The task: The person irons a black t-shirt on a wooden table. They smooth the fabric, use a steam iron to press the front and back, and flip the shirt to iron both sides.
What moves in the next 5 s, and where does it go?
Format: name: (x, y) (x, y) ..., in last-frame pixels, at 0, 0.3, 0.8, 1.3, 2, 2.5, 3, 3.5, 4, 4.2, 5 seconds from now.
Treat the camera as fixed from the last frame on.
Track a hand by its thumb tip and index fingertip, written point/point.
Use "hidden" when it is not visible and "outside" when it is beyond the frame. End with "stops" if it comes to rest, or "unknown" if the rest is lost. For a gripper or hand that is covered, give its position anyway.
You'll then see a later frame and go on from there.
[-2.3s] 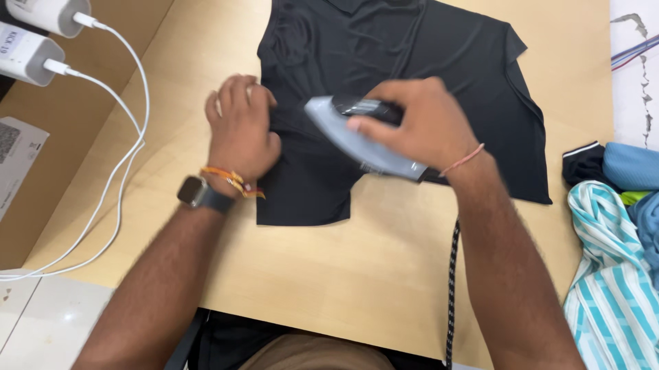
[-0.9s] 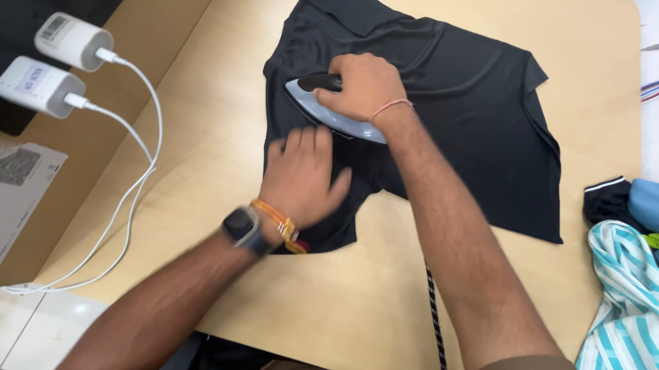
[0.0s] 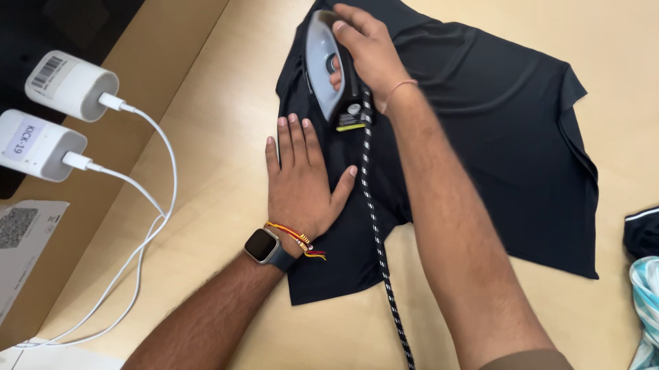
blue-grey and black iron: (336, 72) (341, 68) (353, 92) (418, 108) (473, 214) (583, 252) (598, 289) (418, 227) (561, 249) (592, 252) (535, 255)
left hand: (353, 168)/(301, 122) (352, 174)/(303, 127) (344, 173)/(303, 125) (347, 180)/(310, 130) (339, 182)/(313, 131) (338, 185)/(311, 134) (325, 201)/(306, 147) (345, 205)/(333, 156) (347, 209)/(331, 156) (347, 211)/(332, 155) (368, 195)/(351, 140)
right hand: (339, 25)/(336, 8) (346, 18)/(344, 7) (357, 44)/(352, 30) (440, 59)/(433, 57) (488, 182)/(479, 164) (617, 225)/(607, 214) (636, 262)/(623, 249) (427, 203)/(426, 171) (582, 227)/(584, 204) (618, 229)/(620, 211) (553, 239)/(555, 208)

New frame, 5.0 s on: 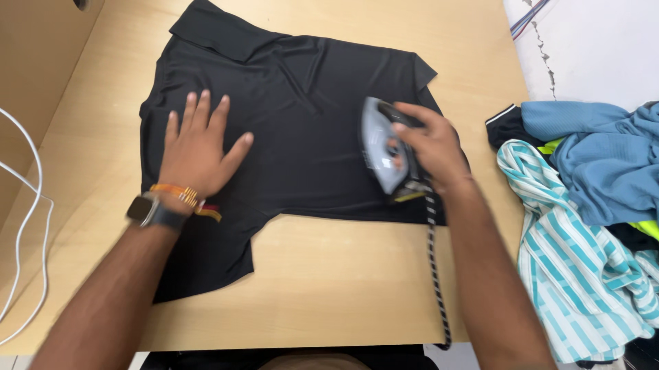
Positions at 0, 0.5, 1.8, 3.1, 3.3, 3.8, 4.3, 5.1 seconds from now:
blue-grey and black iron: (391, 149) (315, 106) (421, 119) (390, 138) (434, 134) (446, 167) (452, 192) (444, 187)
black t-shirt: (291, 134) (291, 134) (291, 134) (291, 134) (291, 134) (291, 134) (293, 172) (281, 173)
left hand: (246, 140)/(219, 101) (247, 121)/(225, 88) (245, 127)/(224, 91) (247, 126)/(225, 89) (247, 127)/(225, 90) (244, 151)/(224, 108) (248, 93)/(237, 79) (264, 2)/outside
right hand: (394, 130)/(394, 109) (310, 77)/(307, 64) (429, 89)/(426, 83) (393, 110)/(393, 97) (444, 107)/(444, 99) (454, 145)/(454, 132) (458, 171)/(455, 156) (454, 167)/(451, 152)

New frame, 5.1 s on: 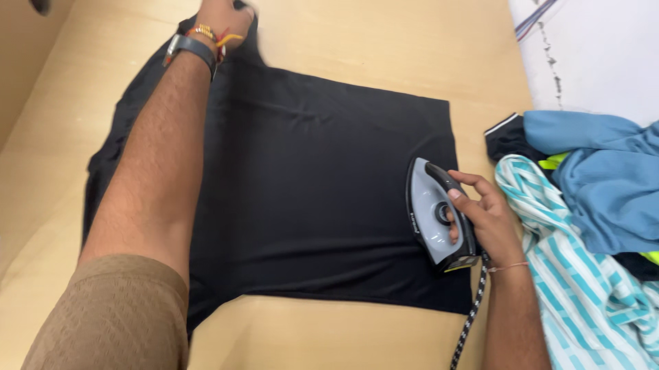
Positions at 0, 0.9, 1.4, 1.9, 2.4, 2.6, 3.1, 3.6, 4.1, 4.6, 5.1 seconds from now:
blue-grey and black iron: (441, 214) (441, 212) (446, 212) (430, 198) (225, 116) (177, 106) (182, 87) (226, 105) (410, 117) (323, 149) (413, 146)
left hand: (246, 8)/(239, 2) (226, 44)/(199, 7) (281, 85)/(265, 44) (226, 151)/(199, 106) (179, 140)/(161, 146) (182, 144)/(163, 150) (180, 143)/(153, 115) (196, 145)/(157, 102) (204, 152)/(161, 104) (198, 155)/(161, 110) (205, 152)/(167, 99)
right hand: (452, 193)/(449, 174) (453, 191)/(449, 173) (457, 191)/(455, 174) (431, 175)/(430, 156) (206, 95)/(205, 70) (150, 82)/(145, 65) (154, 58)/(156, 44) (207, 70)/(212, 56) (414, 85)/(414, 83) (327, 133)/(323, 105) (423, 125)/(427, 108)

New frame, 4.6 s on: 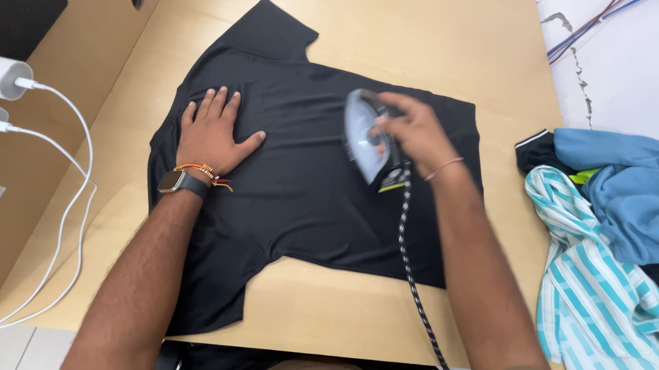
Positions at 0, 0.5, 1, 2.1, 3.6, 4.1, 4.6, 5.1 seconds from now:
blue-grey and black iron: (375, 139) (456, 147) (457, 143) (469, 169) (442, 123) (464, 123) (477, 166) (478, 170)
left hand: (261, 135)/(233, 94) (267, 133)/(240, 83) (266, 136)/(240, 94) (330, 183)/(326, 138) (310, 165)/(302, 131) (310, 166)/(304, 133) (313, 172)/(288, 124) (303, 155)/(293, 108)
right hand: (381, 124)/(378, 99) (468, 127)/(472, 112) (467, 119)/(471, 106) (483, 151)/(484, 136) (451, 103)/(461, 87) (473, 103)/(486, 91) (483, 153)/(492, 135) (489, 154)/(491, 138)

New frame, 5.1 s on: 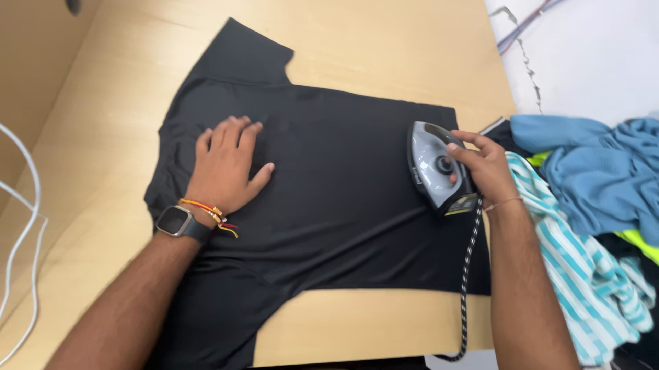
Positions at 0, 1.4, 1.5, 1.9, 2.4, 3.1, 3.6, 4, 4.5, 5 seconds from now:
blue-grey and black iron: (441, 166) (241, 80) (239, 83) (258, 108) (257, 84) (253, 69) (258, 56) (253, 60) (249, 80) (255, 58)
black t-shirt: (304, 193) (304, 193) (304, 193) (301, 182) (308, 181) stops
left hand: (271, 167)/(256, 122) (279, 166)/(257, 122) (278, 165)/(257, 124) (271, 158)/(260, 154) (272, 165)/(258, 134) (270, 160)/(264, 133) stops
right hand: (448, 150)/(449, 135) (219, 59)/(262, 70) (219, 65)/(261, 70) (237, 84)/(283, 90) (233, 73)/(280, 68) (230, 46)/(274, 47) (241, 22)/(280, 37) (229, 37)/(271, 38) (226, 63)/(269, 59) (231, 32)/(275, 38)

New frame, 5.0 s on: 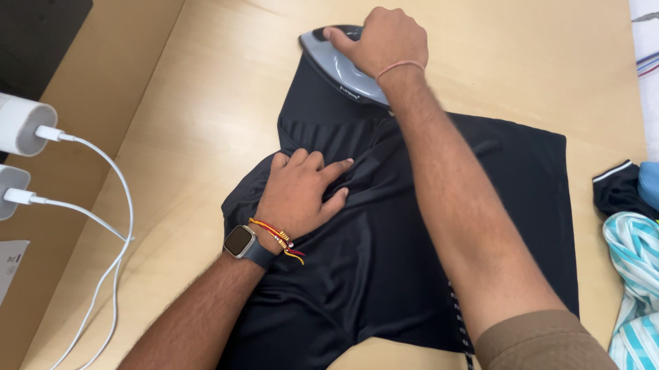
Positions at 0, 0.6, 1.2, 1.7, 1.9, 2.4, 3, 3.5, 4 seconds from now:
blue-grey and black iron: (347, 65) (357, 83) (499, 211) (550, 186) (551, 184) (553, 183) (456, 160) (523, 132) (521, 136)
black t-shirt: (391, 231) (391, 231) (382, 241) (378, 213) (378, 201) (385, 212) (364, 202) (359, 169) (366, 179)
left hand: (344, 193)/(348, 162) (344, 196)/(345, 164) (317, 185)/(304, 143) (301, 117)/(292, 83) (297, 96)/(299, 71) (313, 186)/(298, 141) (318, 129)/(297, 82) (309, 91)/(293, 47) (318, 107)/(312, 71)
right hand: (327, 33)/(374, 44) (338, 53)/(386, 65) (491, 187)/(529, 188) (552, 161)/(584, 179) (553, 158)/(586, 176) (549, 157)/(577, 174) (454, 137)/(483, 147) (530, 101)/(557, 119) (528, 111)/(552, 115)

